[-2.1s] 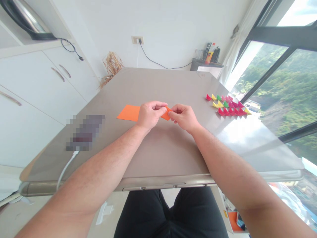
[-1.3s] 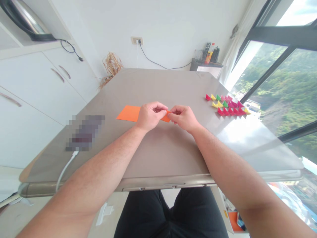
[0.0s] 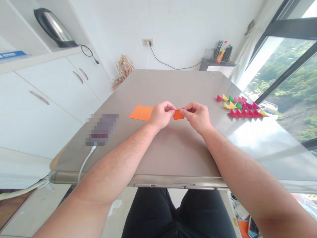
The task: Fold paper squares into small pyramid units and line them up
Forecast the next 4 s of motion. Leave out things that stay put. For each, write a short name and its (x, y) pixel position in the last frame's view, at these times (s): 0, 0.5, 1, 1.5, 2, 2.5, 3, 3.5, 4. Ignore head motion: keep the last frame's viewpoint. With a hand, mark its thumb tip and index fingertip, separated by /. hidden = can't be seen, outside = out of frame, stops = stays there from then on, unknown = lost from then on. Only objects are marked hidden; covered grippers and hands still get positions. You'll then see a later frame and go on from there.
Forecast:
folded orange paper: (178, 114) (178, 115) (177, 113) (180, 122) (180, 124) (173, 102) (176, 103) stops
left hand: (174, 112)/(174, 111) (174, 112)/(174, 112) (173, 110)/(172, 110) (175, 122)/(176, 122) (177, 126)/(176, 125) (175, 106)/(171, 109) (177, 106)/(173, 110) stops
right hand: (181, 111)/(183, 113) (181, 110)/(183, 113) (179, 113)/(183, 117) (184, 121)/(186, 124) (185, 123)/(186, 125) (181, 111)/(180, 110) (181, 110)/(180, 114) (180, 106)/(182, 111) (179, 107)/(182, 111)

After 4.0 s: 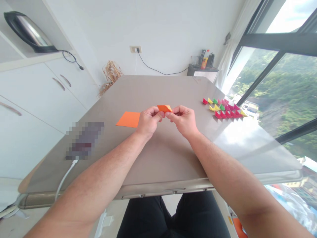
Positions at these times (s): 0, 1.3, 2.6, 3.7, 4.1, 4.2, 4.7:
folded orange paper: (165, 109) (166, 111) (162, 114) (162, 115) stops

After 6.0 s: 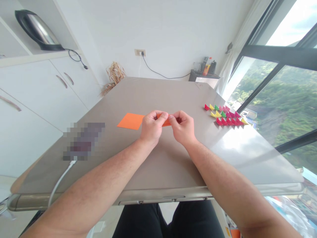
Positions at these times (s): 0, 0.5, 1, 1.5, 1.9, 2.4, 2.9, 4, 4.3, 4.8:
folded orange paper: (167, 122) (165, 124) (166, 124) (167, 116) (168, 116) (170, 115) stops
left hand: (167, 114)/(167, 117) (168, 117)/(166, 118) (168, 118)/(167, 115) (165, 120)/(162, 112) (168, 120)/(166, 115) (167, 118)/(168, 109) (167, 116)/(168, 110) (168, 117)/(170, 110) (167, 117)/(170, 111) (165, 118)/(167, 116)
right hand: (169, 116)/(170, 122) (169, 119)/(170, 123) (170, 121)/(172, 125) (171, 119)/(172, 118) (174, 118)/(172, 111) (175, 118)/(175, 115) (178, 118)/(175, 114) (178, 117)/(175, 115) stops

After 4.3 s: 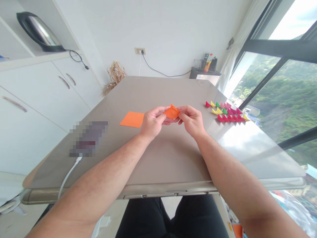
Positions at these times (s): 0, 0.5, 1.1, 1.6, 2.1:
left hand: (168, 114)/(171, 108) (166, 115)/(168, 113) (170, 115)/(163, 108) (172, 116)/(169, 115) (172, 116)/(169, 116)
right hand: (179, 115)/(175, 112) (179, 115)/(177, 114) (172, 115)/(175, 112) (171, 117)/(173, 119) (174, 115)/(176, 117)

